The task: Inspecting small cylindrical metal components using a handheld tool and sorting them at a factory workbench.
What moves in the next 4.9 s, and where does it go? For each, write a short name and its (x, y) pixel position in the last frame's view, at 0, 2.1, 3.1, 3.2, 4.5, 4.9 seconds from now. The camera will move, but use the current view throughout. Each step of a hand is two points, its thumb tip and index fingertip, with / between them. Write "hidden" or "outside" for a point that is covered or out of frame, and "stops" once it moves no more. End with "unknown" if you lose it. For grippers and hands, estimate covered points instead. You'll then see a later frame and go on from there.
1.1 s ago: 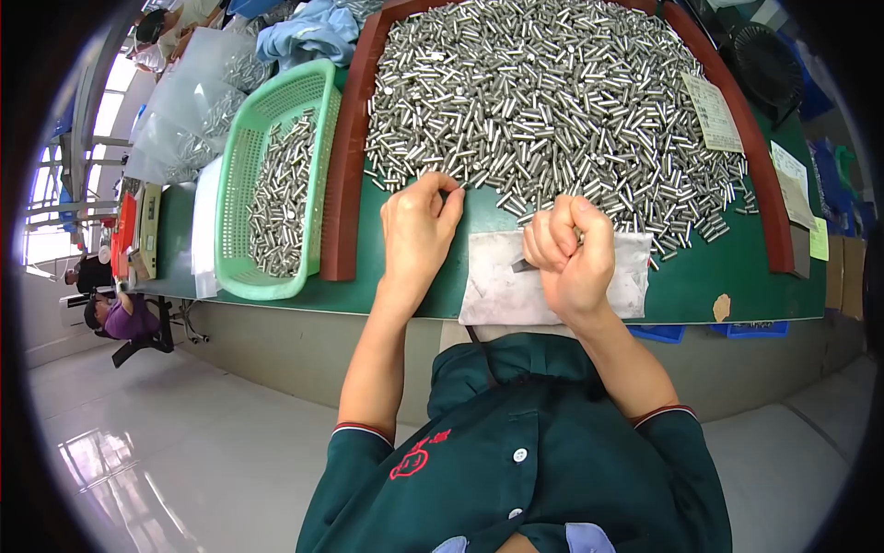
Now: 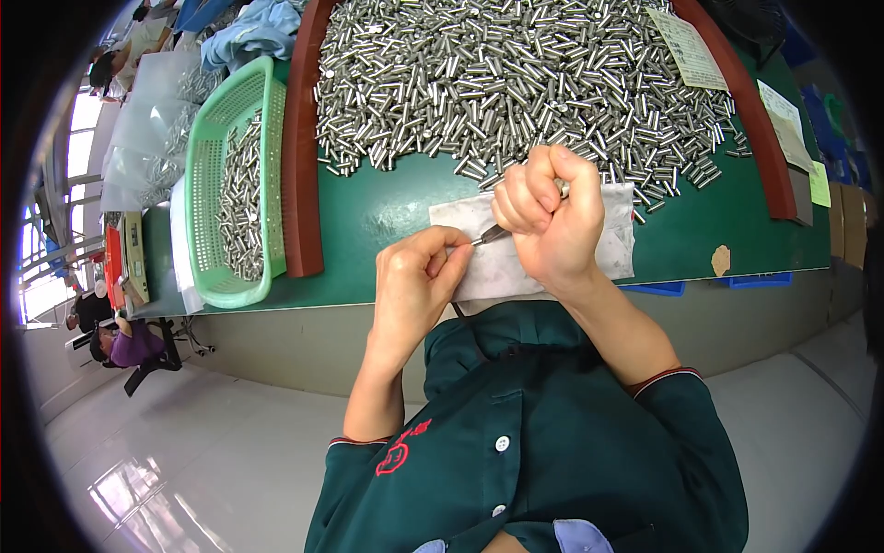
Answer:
small steel pin: hidden hidden (401, 200) (417, 211) (474, 248) (475, 246)

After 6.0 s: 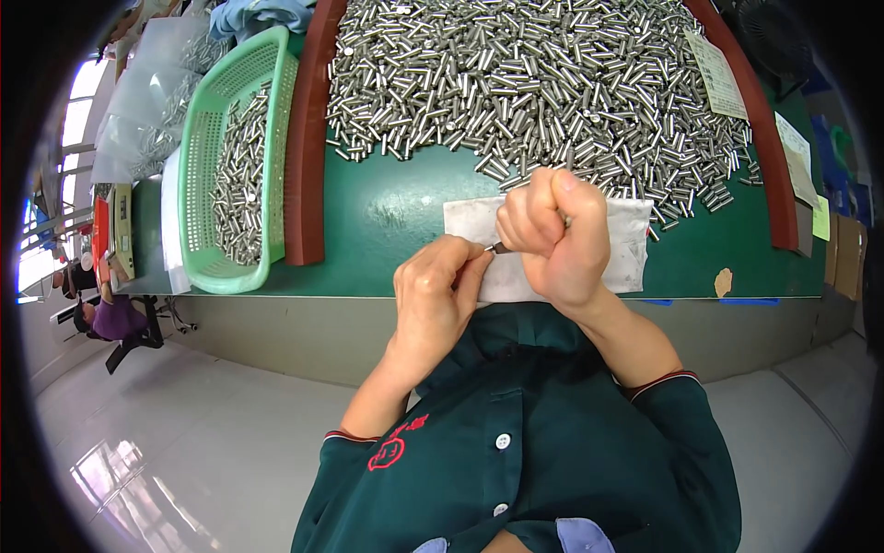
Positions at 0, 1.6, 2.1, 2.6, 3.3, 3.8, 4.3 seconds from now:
small steel pin: hidden hidden hidden (397, 182) (489, 238) stops
left hand: (479, 260)/(468, 263) (326, 165)/(319, 173) (392, 183)/(384, 180) (385, 194)/(387, 182) (473, 249)/(477, 241) stops
right hand: (557, 171)/(555, 235) (565, 164)/(562, 220) (561, 166)/(559, 222) (561, 168)/(561, 226) (581, 162)/(574, 219) unknown

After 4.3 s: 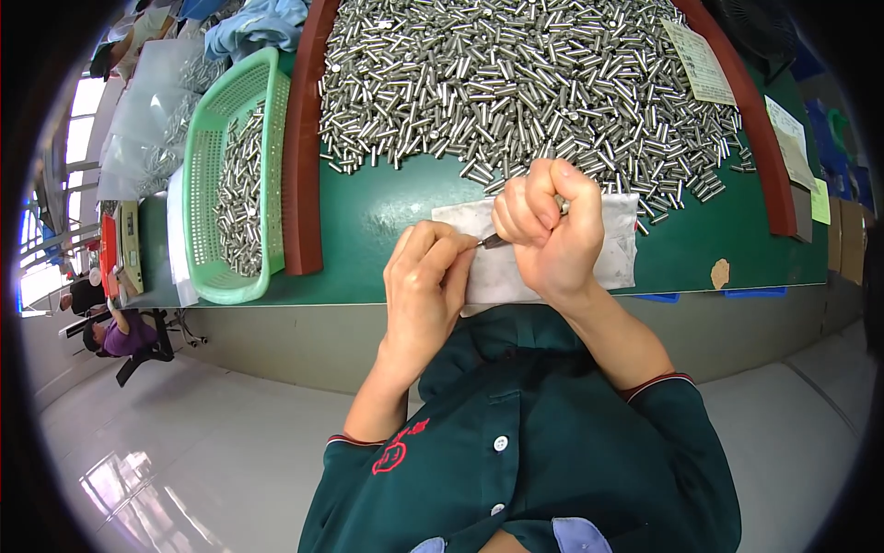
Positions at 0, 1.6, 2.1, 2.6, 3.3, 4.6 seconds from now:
small steel pin: hidden hidden hidden (416, 210) (478, 243) (476, 242)
left hand: (463, 252)/(462, 245) (375, 184)/(384, 192) (396, 174)/(384, 178) (403, 216)/(409, 210) (465, 259)/(465, 247) (463, 253)/(460, 247)

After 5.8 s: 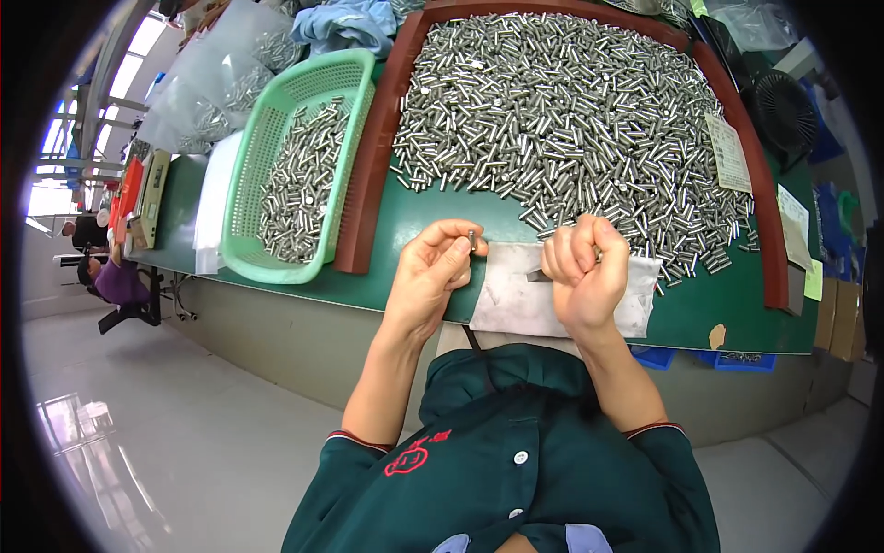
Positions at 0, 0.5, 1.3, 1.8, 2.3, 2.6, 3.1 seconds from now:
left hand: (463, 242)/(473, 231) (461, 199)/(451, 198) (502, 287)/(497, 286) stops

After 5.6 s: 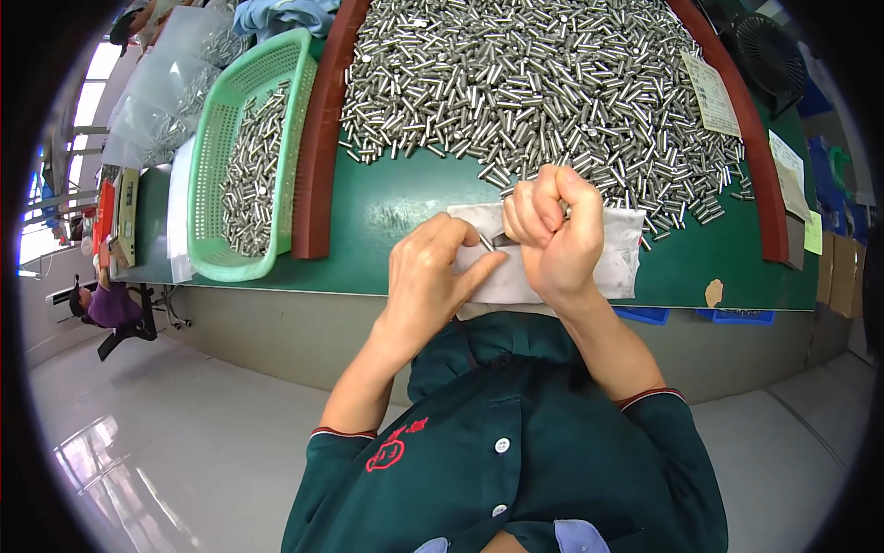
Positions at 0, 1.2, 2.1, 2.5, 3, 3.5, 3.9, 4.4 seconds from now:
small steel pin: (486, 242) (483, 243) (439, 206) hidden hidden hidden (421, 215) (416, 210)
left hand: (487, 258)/(465, 247) (469, 250)/(466, 245) (423, 207)/(438, 203) (402, 202)/(422, 198) (423, 207)/(435, 192) (415, 221)/(413, 209) (418, 217)/(416, 208) (410, 212)/(411, 199)

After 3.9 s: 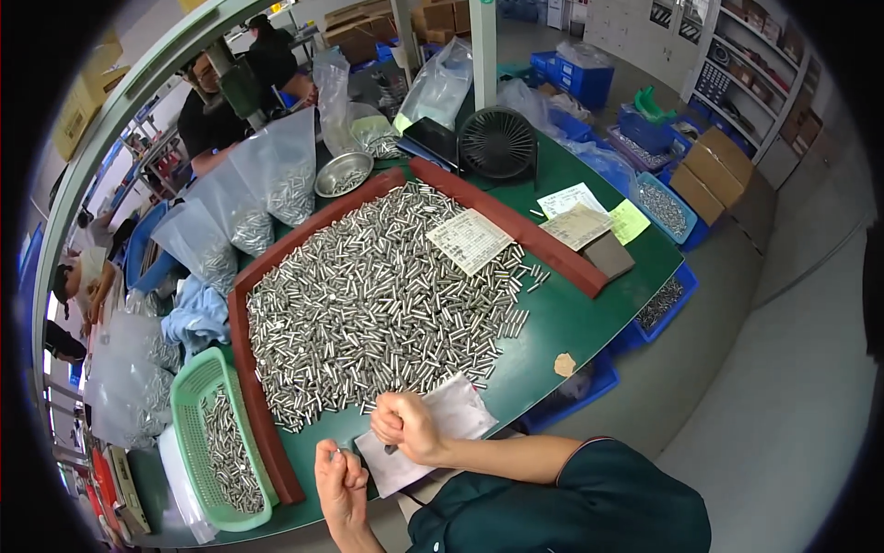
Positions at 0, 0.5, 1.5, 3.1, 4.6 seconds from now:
small steel pin: hidden hidden (294, 427) (379, 448) (327, 444)
left hand: (334, 454)/(331, 449) (328, 453)/(326, 445) (295, 438)/(290, 431) (374, 457)/(368, 453) (319, 446)/(330, 432)

